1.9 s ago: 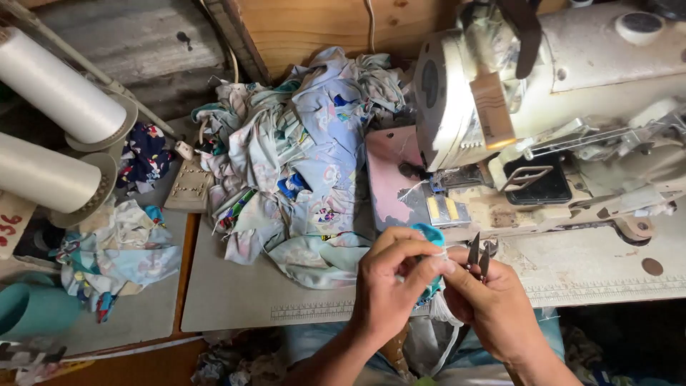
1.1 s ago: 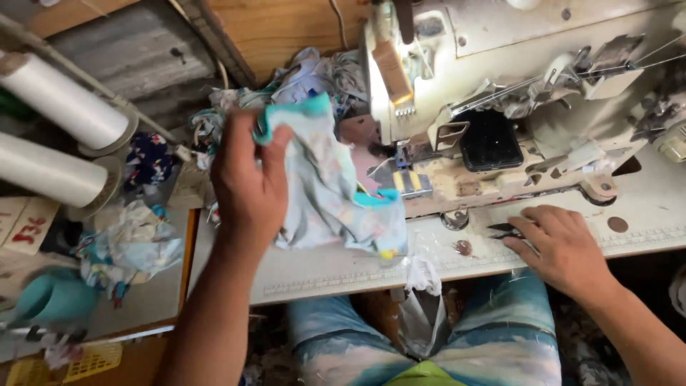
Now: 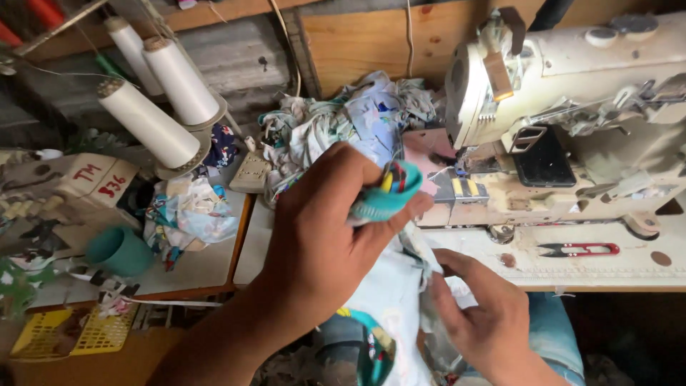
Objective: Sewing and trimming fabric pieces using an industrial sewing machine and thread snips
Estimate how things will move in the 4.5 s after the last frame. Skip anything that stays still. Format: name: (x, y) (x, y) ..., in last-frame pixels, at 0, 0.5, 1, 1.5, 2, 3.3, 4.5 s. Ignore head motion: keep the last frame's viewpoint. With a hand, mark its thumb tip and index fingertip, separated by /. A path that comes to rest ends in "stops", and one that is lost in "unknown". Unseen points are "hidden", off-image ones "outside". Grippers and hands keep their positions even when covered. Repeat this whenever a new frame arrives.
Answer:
teal cartoon-print garment with pale inside: (386, 284) (382, 280) (372, 247) (380, 255) (412, 263) (409, 271) (433, 217)
left hand: (424, 200)/(372, 198) (353, 227)/(322, 215) (455, 239)/(449, 244) (432, 262)/(431, 258) (407, 231)/(413, 234) (404, 289)/(399, 275) (443, 155)/(451, 143)
right hand: (438, 277)/(441, 257) (486, 313)/(476, 306) (456, 271)/(458, 269) (463, 263)/(451, 278) (463, 271)/(455, 277) (465, 297)/(456, 274) (466, 228)/(454, 242)

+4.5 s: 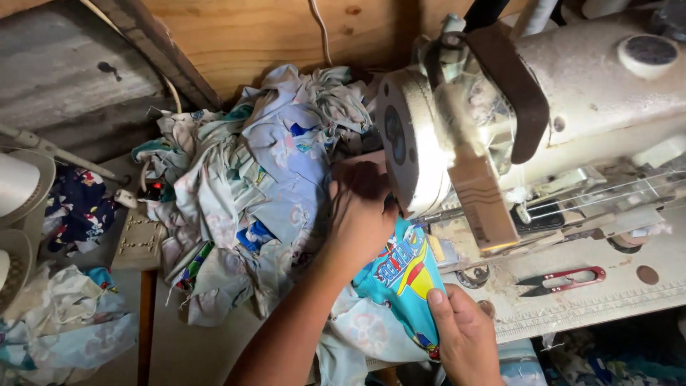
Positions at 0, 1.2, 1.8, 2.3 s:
teal cartoon-print garment with pale inside: (391, 289) (378, 271) (355, 297) (340, 376)
left hand: (390, 201)/(399, 186) (367, 154)/(374, 162) (315, 352)/(318, 358) outside
right hand: (435, 293)/(422, 305) (431, 283)/(418, 303) (401, 312)/(361, 309) (292, 346)/(287, 337)

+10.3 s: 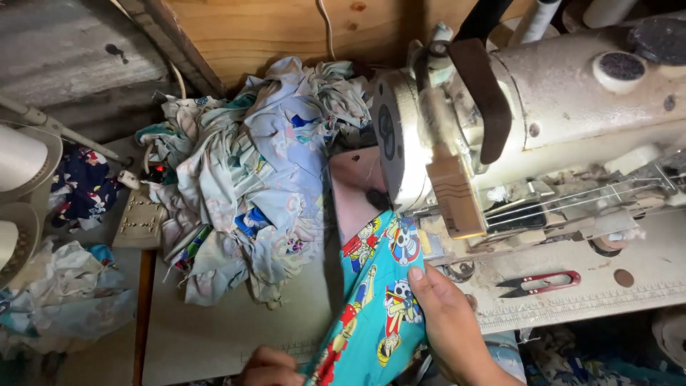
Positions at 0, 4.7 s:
teal cartoon-print garment with pale inside: (375, 306) (317, 285)
left hand: (295, 385)/outside (209, 322)/(217, 312)
right hand: (412, 270)/(389, 266) (413, 264)/(411, 279)

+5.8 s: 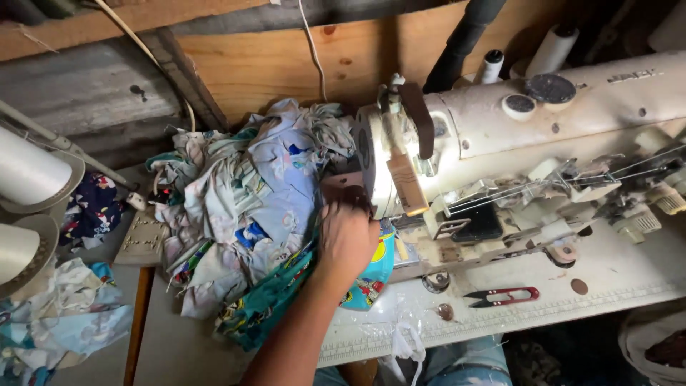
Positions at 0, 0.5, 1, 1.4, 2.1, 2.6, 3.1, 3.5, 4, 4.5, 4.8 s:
red-handled thread snips: (503, 297) (503, 297) (503, 297) (493, 294) (366, 272) (391, 295) (389, 323) (391, 332) (387, 322) (384, 327) (384, 329)
teal cartoon-print garment with pale inside: (300, 287) (352, 235) (329, 253) (304, 273) (266, 305) (259, 302) (271, 313) (270, 316) (269, 319) stops
left hand: (373, 220)/(363, 226) (351, 213)/(336, 209) (345, 156)/(328, 152) (295, 209)/(296, 211) (333, 276)/(322, 255) (331, 293)/(323, 300) (340, 315)/(334, 322) (342, 324)/(332, 323) (324, 299)/(328, 278) (329, 311)/(332, 290) (328, 316)/(331, 293)

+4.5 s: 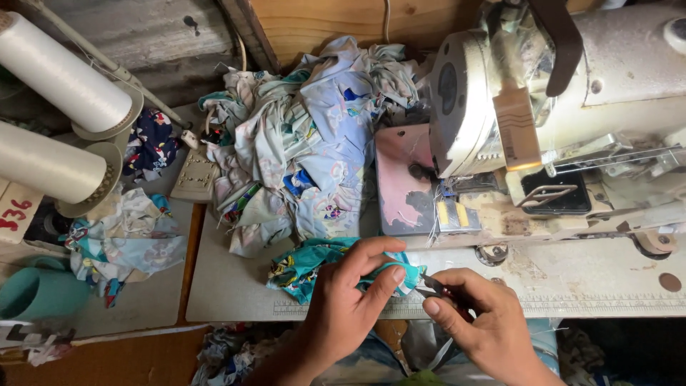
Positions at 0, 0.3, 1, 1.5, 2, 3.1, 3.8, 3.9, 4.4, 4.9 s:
red-handled thread snips: (446, 295) (446, 297) (457, 299) (451, 344) (543, 264) (422, 335) (411, 280) (417, 278) (399, 272) (353, 242)
teal cartoon-print garment with pale inside: (332, 270) (331, 272) (339, 275) (348, 281) (347, 285) (344, 290) (349, 301) (347, 303) (346, 311) (366, 308)
left hand: (400, 270)/(402, 248) (397, 275)/(400, 252) (399, 299)/(401, 276) (394, 356)/(388, 358) (399, 295)/(390, 292) (370, 340)/(368, 330) (326, 308)/(331, 314) (321, 308)/(324, 309) (364, 288)/(368, 289) (360, 282)/(357, 289)
right hand: (428, 300)/(432, 292) (428, 302)/(434, 295) (434, 299)/(431, 284) (447, 343)/(441, 315) (531, 271)/(539, 252) (405, 337)/(413, 314) (410, 292)/(407, 273) (404, 288)/(404, 285) (399, 279)/(398, 268) (353, 236)/(354, 230)

